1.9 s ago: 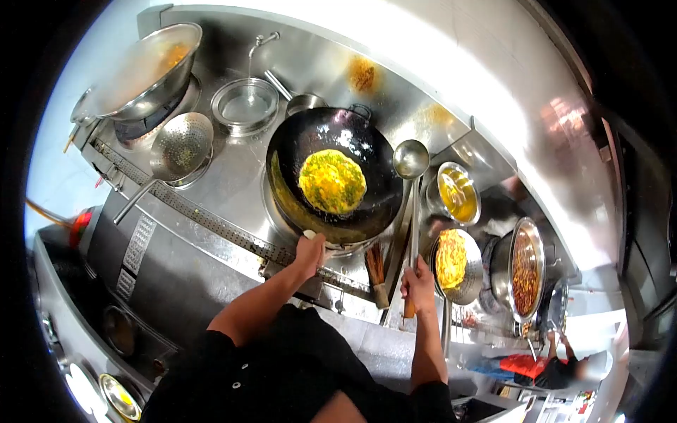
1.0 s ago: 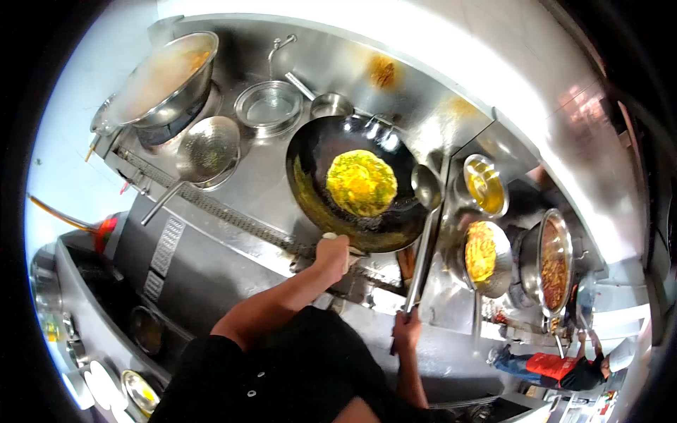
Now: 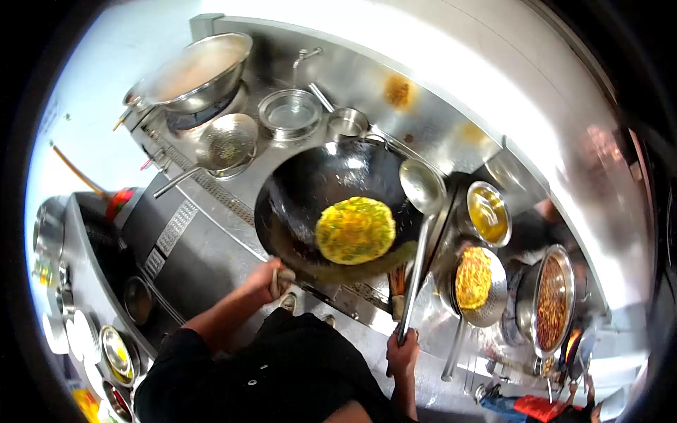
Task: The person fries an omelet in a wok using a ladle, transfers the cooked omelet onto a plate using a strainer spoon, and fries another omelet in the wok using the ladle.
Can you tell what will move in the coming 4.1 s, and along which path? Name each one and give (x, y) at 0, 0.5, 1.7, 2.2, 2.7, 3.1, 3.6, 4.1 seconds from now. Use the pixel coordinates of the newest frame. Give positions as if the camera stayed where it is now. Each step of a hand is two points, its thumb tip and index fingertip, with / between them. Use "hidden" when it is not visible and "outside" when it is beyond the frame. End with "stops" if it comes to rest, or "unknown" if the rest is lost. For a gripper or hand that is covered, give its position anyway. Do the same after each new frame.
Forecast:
black wok: (338, 211) (344, 226) (345, 218) (355, 197) (355, 193) (343, 211) (344, 216) (356, 194)
long steel ladle: (425, 233) (421, 234) (421, 222) (423, 220) (422, 216) (416, 220) (417, 222) (414, 216)
yellow omelet with green herbs: (355, 231) (375, 212) (374, 196) (350, 189) (334, 212) (363, 219) (376, 195) (350, 186)
white cloth: (281, 279) (285, 303) (295, 294) (320, 275) (325, 260) (267, 271) (298, 292) (319, 269)
left hand: (282, 264)/(287, 268) (288, 288)/(293, 288) (299, 289)/(302, 288) (326, 273)/(326, 267) (330, 257)/(330, 262) (270, 252)/(274, 259) (304, 289)/(306, 285) (326, 268)/(328, 267)
right hand: (395, 332)/(399, 335) (393, 328)/(395, 330) (392, 318)/(394, 319) (392, 315)/(394, 316) (395, 313)/(396, 314) (393, 319)/(395, 320) (393, 314)/(396, 315) (391, 311)/(393, 312)

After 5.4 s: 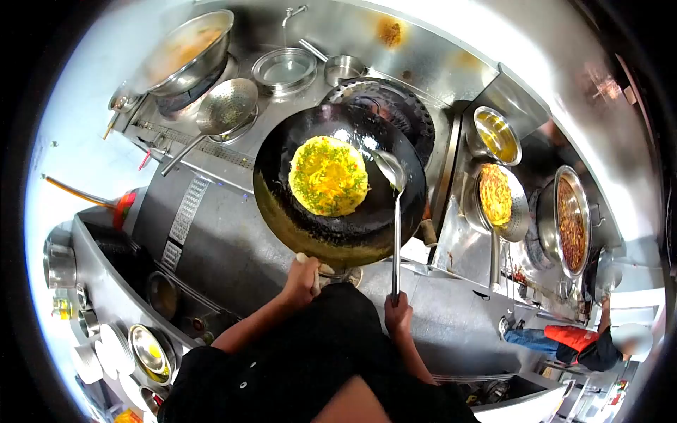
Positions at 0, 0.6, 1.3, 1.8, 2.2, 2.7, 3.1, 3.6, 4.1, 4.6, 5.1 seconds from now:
long steel ladle: (398, 211) (379, 235) (358, 253) (339, 222) (374, 217) (396, 247) (365, 238) (359, 254) (393, 227) (346, 230) (373, 252)
yellow omelet with green herbs: (328, 176) (352, 205) (340, 201) (345, 204) (346, 202) stops
white cloth: (312, 271) (298, 264) stops
left hand: (319, 262)/(323, 264) (307, 263)/(308, 262) (308, 266)/(311, 259) (308, 266)/(311, 261) (310, 261)/(310, 259) (309, 267)/(311, 260) (311, 265)/(313, 257) (311, 264)/(311, 258) (309, 264)/(307, 259) stops
right hand: (389, 296)/(395, 300) (385, 302)/(388, 292) (381, 323)/(377, 314) (351, 282)/(350, 272) (377, 277)/(379, 273) (403, 328)/(412, 311) (369, 301)/(372, 290) (376, 325)/(373, 312) (398, 298)/(408, 282) (359, 298)/(359, 285) (393, 327)/(394, 312)

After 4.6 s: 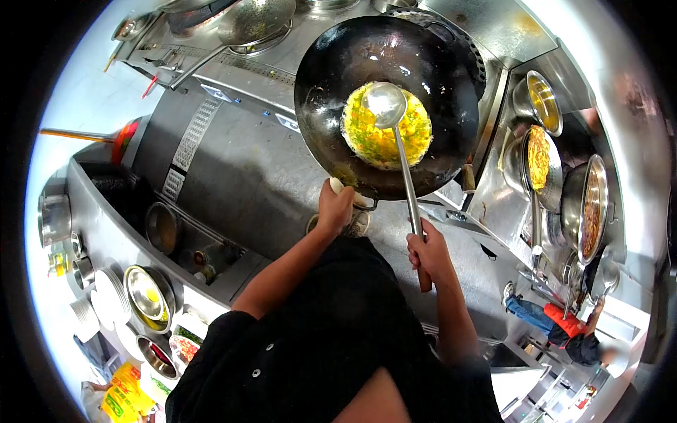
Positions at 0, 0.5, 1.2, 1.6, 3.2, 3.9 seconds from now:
long steel ladle: (403, 157) (429, 187) (443, 167) (466, 160) hidden (75, 157)
golden browned omelet: (538, 158) (538, 158) (538, 158) (538, 158) hidden (97, 322)
perforated steel strainer spoon: (544, 173) (544, 173) (544, 173) (544, 173) hidden (92, 323)
white cloth: (338, 187) (338, 187) (343, 193) (336, 241) hidden (110, 320)
left hand: (348, 190)/(345, 184) (348, 187)/(343, 183) (353, 189)/(351, 186) (353, 223)/(352, 229) unknown
right hand: (410, 238)/(408, 223) (442, 275)/(441, 258) (430, 275)/(433, 254) (448, 267)/(460, 243) unknown

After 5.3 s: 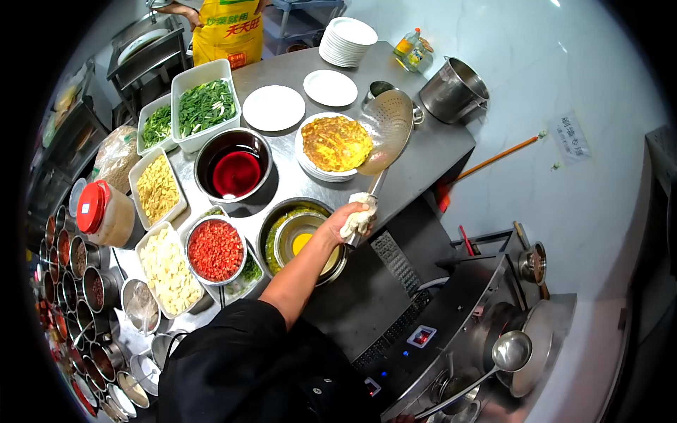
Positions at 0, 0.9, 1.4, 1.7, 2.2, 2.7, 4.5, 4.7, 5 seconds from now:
long steel ladle: (489, 375) outside outside outside outside outside hidden outside outside
golden browned omelet: (336, 143) (351, 166) stops
perforated steel strainer spoon: (384, 135) outside outside stops
white cloth: (360, 216) outside outside outside outside outside hidden hidden outside
left hand: (365, 207)/(371, 208) outside outside outside outside outside unknown
right hand: (412, 414)/(418, 411) outside outside outside outside outside unknown

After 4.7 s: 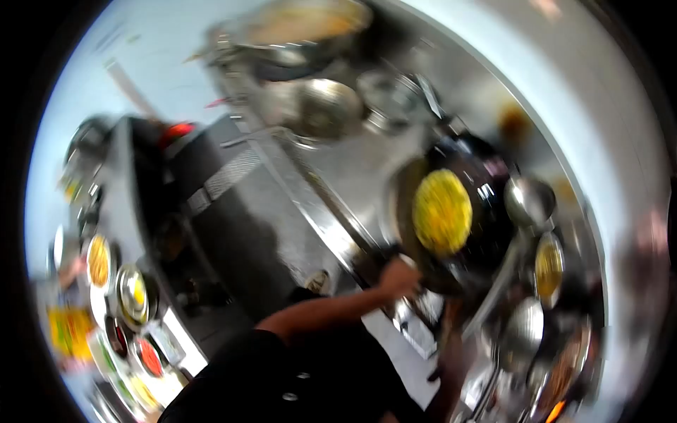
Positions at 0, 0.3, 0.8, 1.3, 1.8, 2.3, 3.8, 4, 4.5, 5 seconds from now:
black wok: (457, 215) (431, 226) (440, 225) (463, 206) (462, 203) (462, 201) hidden hidden hidden hidden
long steel ladle: (512, 249) (514, 260) (539, 274) (551, 288) (537, 296) (476, 207) hidden hidden hidden hidden
yellow omelet with green herbs: (442, 211) (440, 241) (460, 223) (456, 216) (455, 211) (452, 210) hidden hidden hidden hidden
white cloth: hidden (357, 277) (378, 288) (410, 250) (415, 249) (416, 243) hidden hidden hidden hidden
left hand: (407, 288)/(405, 285) (373, 269)/(377, 269) (388, 286)/(387, 286) (417, 245)/(415, 249) (425, 245)/(420, 248) (424, 245)/(420, 249) unknown
right hand: (455, 330)/(455, 332) (455, 339)/(455, 341) (494, 330)/(492, 330) (529, 311)/(531, 310) (501, 361)/(506, 354) (454, 271)/(456, 260) unknown

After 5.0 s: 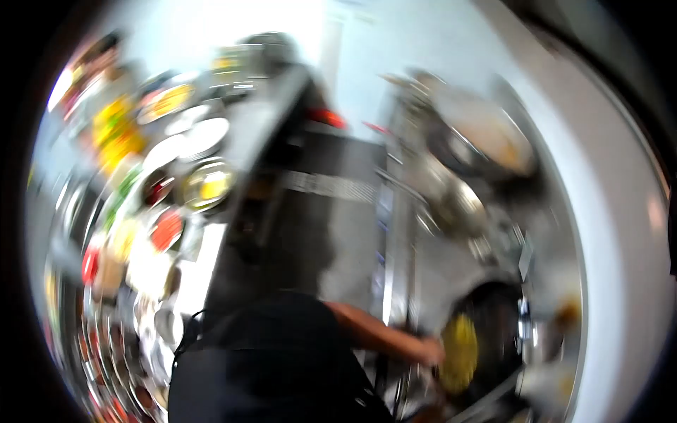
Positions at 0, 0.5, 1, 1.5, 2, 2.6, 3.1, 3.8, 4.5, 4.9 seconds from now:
black wok: hidden (486, 351) (474, 361) (497, 352) (498, 354) (493, 355) (498, 350) stops
long steel ladle: hidden (505, 401) (499, 397) (492, 399) (472, 393) (473, 387) (473, 417) (495, 386) (486, 384) (498, 388)
yellow omelet with green herbs: hidden (476, 362) (492, 365) (491, 345) (501, 372) (490, 358) (500, 367) (489, 359) stops
white cloth: hidden (410, 347) (395, 352) (441, 354) (444, 357) (438, 360) (445, 356) (397, 297) (446, 352) (444, 355)

